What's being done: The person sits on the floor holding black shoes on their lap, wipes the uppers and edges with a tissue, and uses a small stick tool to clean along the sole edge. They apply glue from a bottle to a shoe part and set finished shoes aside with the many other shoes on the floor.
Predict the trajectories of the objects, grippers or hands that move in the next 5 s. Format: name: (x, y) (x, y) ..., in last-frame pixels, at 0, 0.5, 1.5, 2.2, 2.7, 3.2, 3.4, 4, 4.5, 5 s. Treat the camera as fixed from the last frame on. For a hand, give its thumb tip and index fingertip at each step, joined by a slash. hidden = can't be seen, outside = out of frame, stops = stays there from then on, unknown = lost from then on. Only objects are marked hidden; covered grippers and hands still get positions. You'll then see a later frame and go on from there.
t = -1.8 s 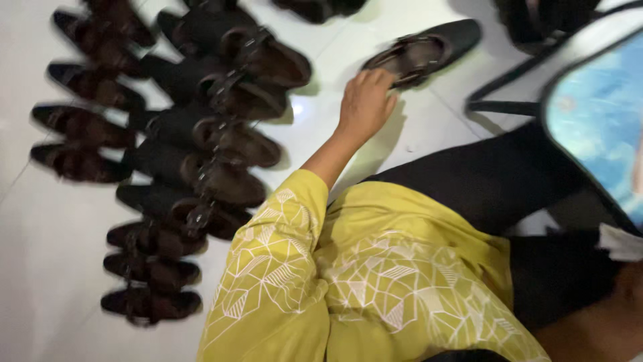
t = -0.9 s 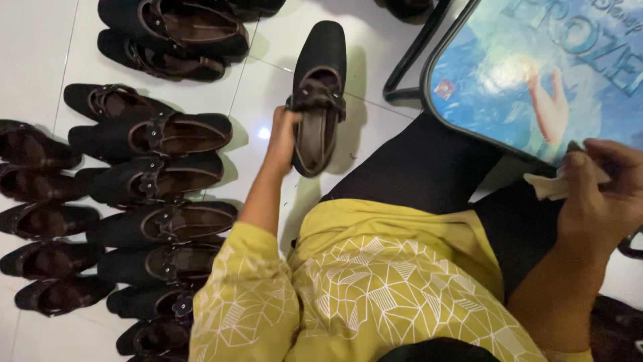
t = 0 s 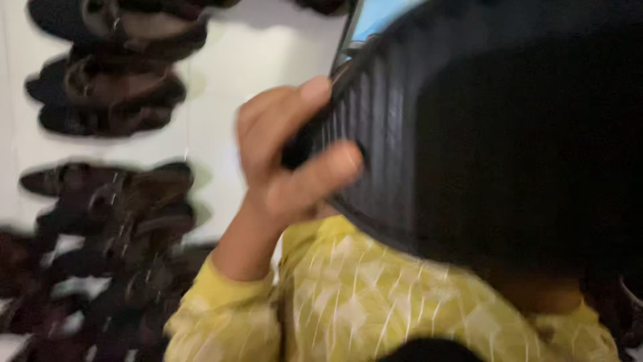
black flower-strap shoe: (472, 131) (448, 43) (447, 54) (465, 88) (466, 90) (438, 85) (441, 87) (482, 96) (498, 94) (476, 156)
white tissue: (440, 157) (529, 129) (444, 141) (445, 159) (516, 177) (595, 196) (594, 196) (524, 168) (511, 178) outside
left hand: (377, 168)/(347, 125) (436, 89)/outside (389, 110)/(404, 70) (401, 96)/(412, 71) (403, 92)/(424, 96) (369, 65)/(422, 70) (360, 60)/(436, 69) (436, 134)/(447, 87) (465, 139)/(460, 79) (436, 180)/(453, 134)
right hand: (512, 111)/(525, 111) (571, 104)/(600, 92) (438, 251)/(436, 185) (433, 245)/(432, 216) (422, 238)/(431, 195) (622, 229)/(592, 174) (614, 218)/(625, 201) (531, 157)/(559, 144) (523, 159)/(536, 153) outside

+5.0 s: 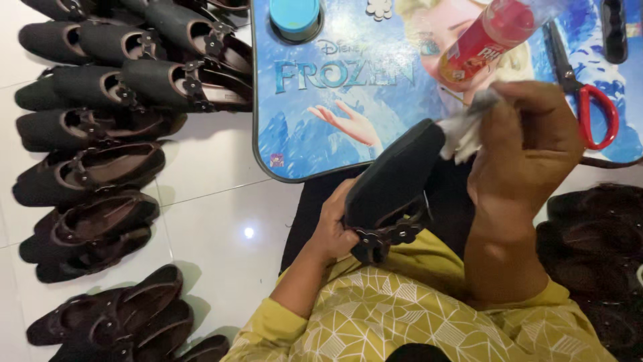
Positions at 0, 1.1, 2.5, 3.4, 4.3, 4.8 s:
black flower-strap shoe: (394, 189) (361, 199) (350, 182) (331, 155) (325, 149) (331, 145)
white tissue: (464, 129) (412, 186) (373, 214) (414, 229) (434, 216) (430, 220)
left hand: (368, 220)/(371, 176) (337, 200)/(378, 220) (331, 187)/(369, 201) (286, 171)/(323, 142) (311, 191)/(296, 174) unknown
right hand: (493, 95)/(500, 91) (412, 158)/(408, 152) (378, 211)/(372, 200) (403, 227)/(409, 228) (415, 224)/(419, 197) (429, 223)/(422, 203)

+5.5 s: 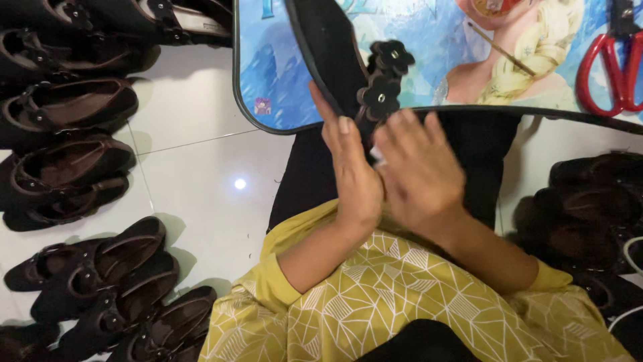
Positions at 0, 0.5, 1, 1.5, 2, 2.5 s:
black flower-strap shoe: (347, 75) (374, 88) (372, 85) (400, 96) (427, 127) (452, 169)
white tissue: (377, 155) (411, 176) (478, 173) (438, 158) (505, 123) (571, 99)
left hand: (345, 123)/(314, 86) (357, 116)/(327, 81) (352, 118)/(323, 84) (406, 170)/(362, 100) (411, 193)/(404, 131) (409, 216)/(420, 150)
right hand: (392, 163)/(388, 139) (409, 191)/(404, 186) (501, 155)/(488, 139) (449, 143)/(454, 139) (481, 106)/(507, 97) (538, 87)/(554, 76)

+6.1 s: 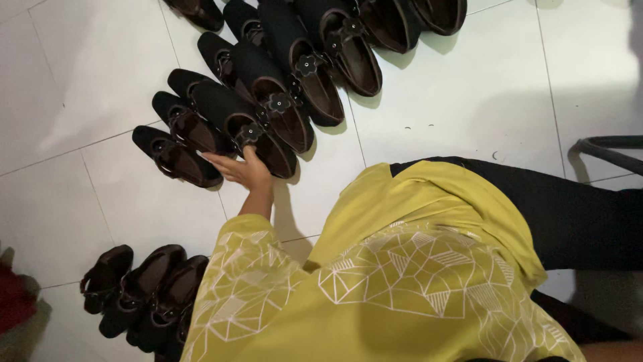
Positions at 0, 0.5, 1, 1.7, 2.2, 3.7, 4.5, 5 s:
left hand: (248, 137)/(193, 142) (445, 94)/(470, 64) (367, 144)/(371, 130) outside outside (600, 7)/(586, 7) outside (596, 325)/outside

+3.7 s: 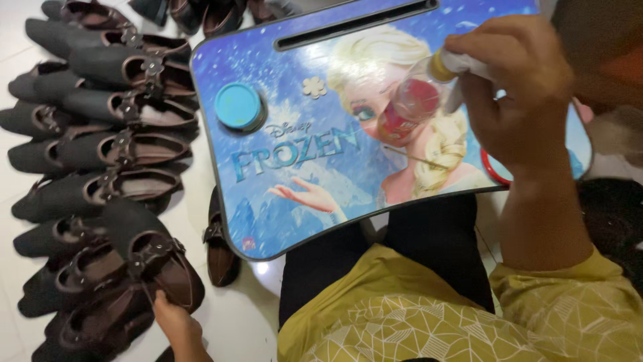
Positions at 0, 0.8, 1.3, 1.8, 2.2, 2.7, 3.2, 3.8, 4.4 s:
white tissue: (462, 72) (492, 120) (439, 157) (365, 209) (347, 199) (330, 189) (344, 190) (401, 120) (351, 134)
black flower-strap shoe: (153, 253) (315, 196) (329, 189) (340, 184) (338, 185) (343, 179) (350, 178) (357, 188) (357, 187)
plastic bottle with red label: (414, 101) (446, 110) (419, 104) stops
left hand: (152, 281)/(157, 270) (287, 251)/(275, 213) (360, 283)/(293, 220) (294, 263)/(322, 255) (303, 238)/(343, 229) (312, 239)/(339, 229) (313, 237)/(339, 225) (344, 257)/(334, 227) (344, 255)/(332, 229)
right hand: (473, 67)/(464, 54) (526, 80)/(508, 72) (497, 88)/(484, 82) (377, 209)/(367, 200) (328, 188)/(330, 186) (339, 226)/(323, 211) (364, 210)/(343, 199) (420, 135)/(408, 132) (375, 156)/(357, 151)

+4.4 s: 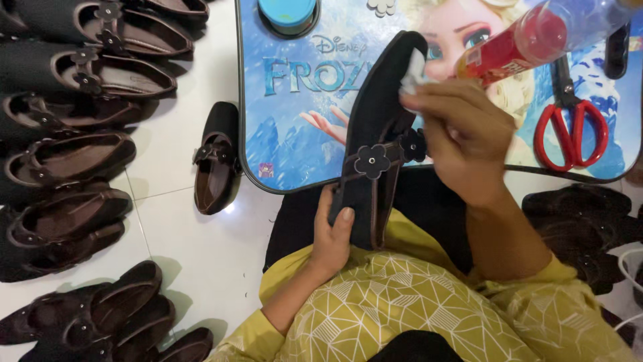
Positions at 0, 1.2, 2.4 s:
white tissue: (413, 75) (395, 201) (406, 157)
left hand: (349, 210)/(338, 181) (339, 205)/(340, 181) (339, 202)/(330, 173)
right hand: (430, 109)/(416, 96) (407, 224)/(396, 219) (411, 183)/(397, 177)

